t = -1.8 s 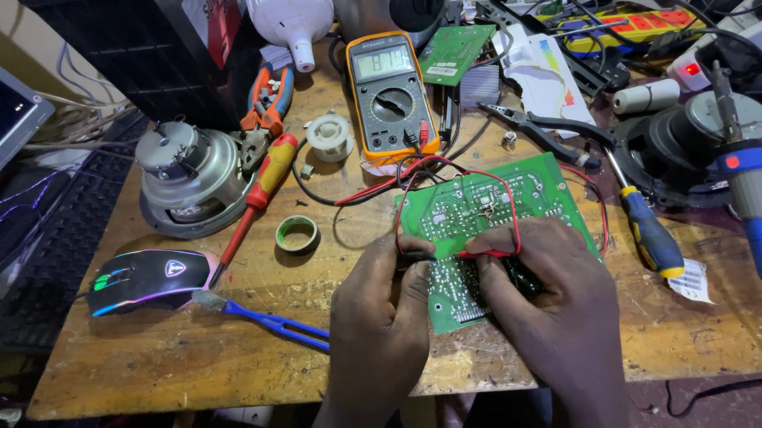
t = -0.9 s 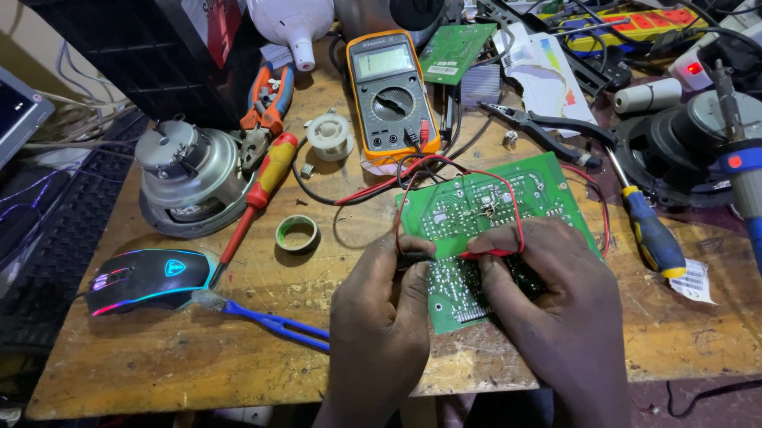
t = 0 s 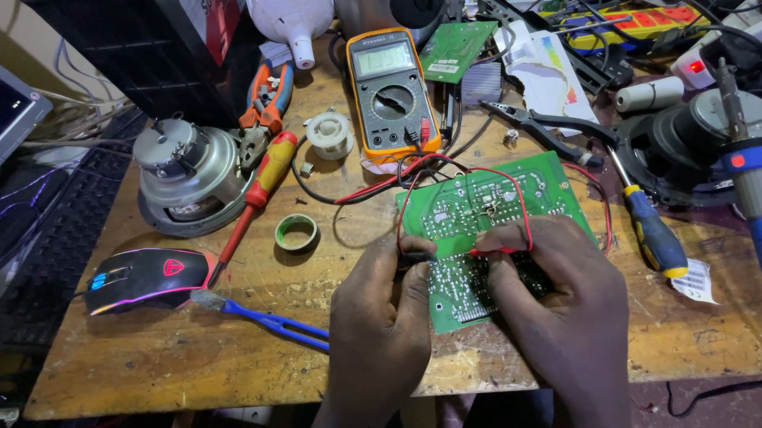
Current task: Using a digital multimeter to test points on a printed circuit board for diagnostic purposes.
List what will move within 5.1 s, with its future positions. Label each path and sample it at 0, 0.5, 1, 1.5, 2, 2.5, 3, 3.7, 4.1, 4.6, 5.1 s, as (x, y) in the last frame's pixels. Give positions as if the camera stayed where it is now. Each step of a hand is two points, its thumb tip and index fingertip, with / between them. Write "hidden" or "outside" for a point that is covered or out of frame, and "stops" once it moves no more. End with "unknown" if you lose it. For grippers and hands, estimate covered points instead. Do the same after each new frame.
red multimeter probe: (487, 252) (487, 252) (491, 251) (492, 250) (492, 251) (492, 250) (491, 242) (489, 237) (488, 255) (488, 268) (497, 257)
right hand: (501, 261)/(482, 248) (499, 258)/(482, 248) (510, 260)/(489, 245) (508, 261)/(487, 248) (508, 262)/(486, 248) (506, 260)/(485, 246) (499, 249)/(486, 238) (499, 242)/(492, 228) (494, 246)/(496, 250) (485, 254)/(492, 261) (500, 250)/(499, 251)

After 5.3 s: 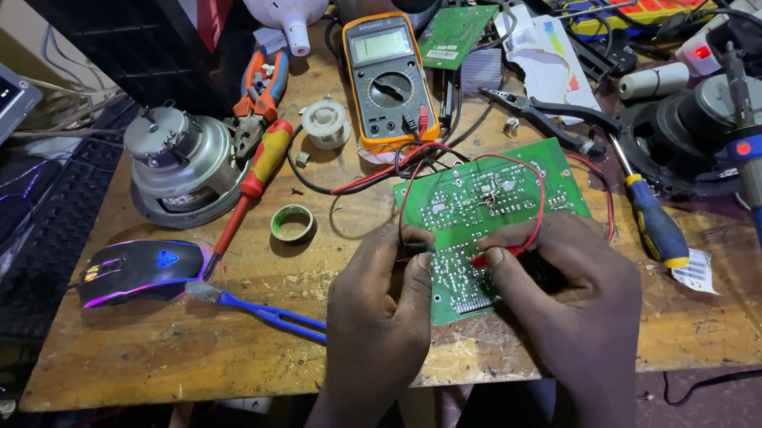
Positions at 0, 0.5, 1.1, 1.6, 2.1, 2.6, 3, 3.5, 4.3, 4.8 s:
red multimeter probe: (486, 259) (481, 266) (484, 254) (505, 232) (503, 240) (497, 243) (494, 243) (491, 244) (508, 235) (499, 245)
right hand: (489, 248)/(488, 251) (481, 255)/(481, 251) (492, 245)/(488, 244) (522, 221)/(513, 219) (519, 229)/(508, 230) (512, 229)/(503, 229) (510, 232)/(502, 227) (505, 233)/(498, 229) (526, 226)/(513, 223) (515, 240)/(503, 236)

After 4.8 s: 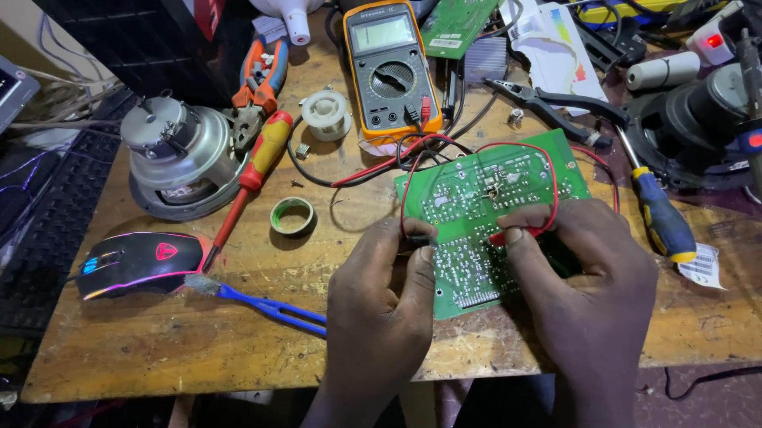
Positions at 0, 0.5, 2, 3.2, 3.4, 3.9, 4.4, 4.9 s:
large green circuit board: (501, 222) (501, 222) (501, 222) (454, 217) stops
red multimeter probe: (502, 238) (502, 238) (502, 237) (545, 207) (537, 212) (507, 236) stops
black multimeter probe: (418, 240) (447, 243) (447, 246) (413, 232) (445, 246) (444, 240) (458, 243) (463, 247)
left hand: (425, 251)/(436, 234) (453, 254)/(457, 231) (452, 255)/(455, 244) (425, 241)/(431, 223) (451, 254)/(448, 226) (450, 246)/(451, 229) (461, 248)/(457, 240) (461, 254)/(461, 238)
right hand: (518, 233)/(507, 229) (516, 231)/(505, 229) (513, 232)/(503, 228) (573, 216)/(556, 202) (563, 218)/(546, 212) (526, 233)/(515, 227) stops

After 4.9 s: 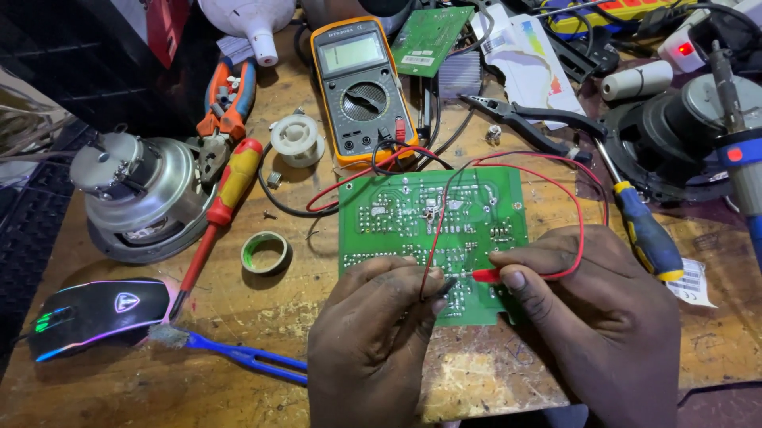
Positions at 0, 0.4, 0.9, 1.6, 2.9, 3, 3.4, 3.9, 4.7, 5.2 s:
red multimeter probe: (488, 276) (487, 275) (488, 277) (489, 283) (493, 291) (493, 292) (494, 292) (493, 290) (485, 306) (486, 300)
left hand: (442, 296)/(441, 279) (445, 296)/(444, 281) (443, 298)/(445, 281) (441, 298)/(444, 281) (454, 303)/(452, 279) (457, 306)/(457, 281) (457, 302)/(457, 280) (456, 300)/(458, 283) (446, 302)/(448, 286) (444, 302)/(449, 285)
right hand: (511, 267)/(498, 264) (511, 265)/(500, 269) (511, 268)/(499, 266) (511, 270)/(497, 273) (511, 269)/(501, 280) (511, 270)/(501, 281) (510, 270)/(501, 282) (510, 268)/(502, 273) (503, 288)/(492, 291) (500, 281)/(491, 285)

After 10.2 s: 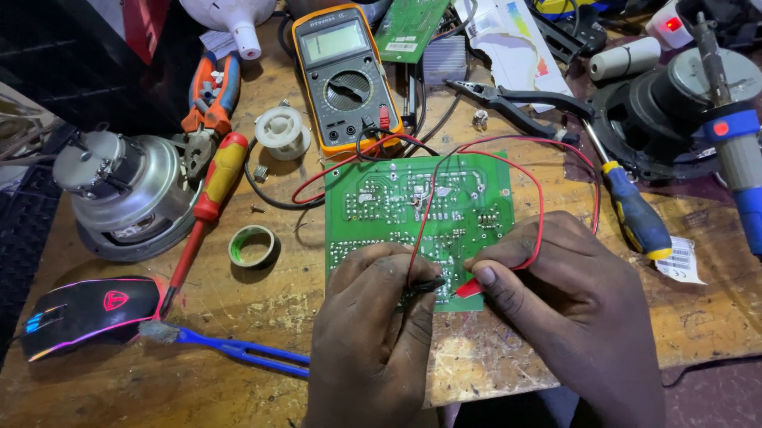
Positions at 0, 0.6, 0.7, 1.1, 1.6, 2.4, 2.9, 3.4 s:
red multimeter probe: (470, 288) (469, 288) (469, 287) (469, 287) (468, 287) (468, 278) (467, 274) (472, 264)
right hand: (480, 267)/(473, 274) (480, 266)/(474, 273) (481, 266)/(474, 273) (481, 266)/(475, 273) (481, 266)/(473, 271) (484, 260)/(475, 262) (483, 255)/(476, 260) (493, 249)/(482, 242)

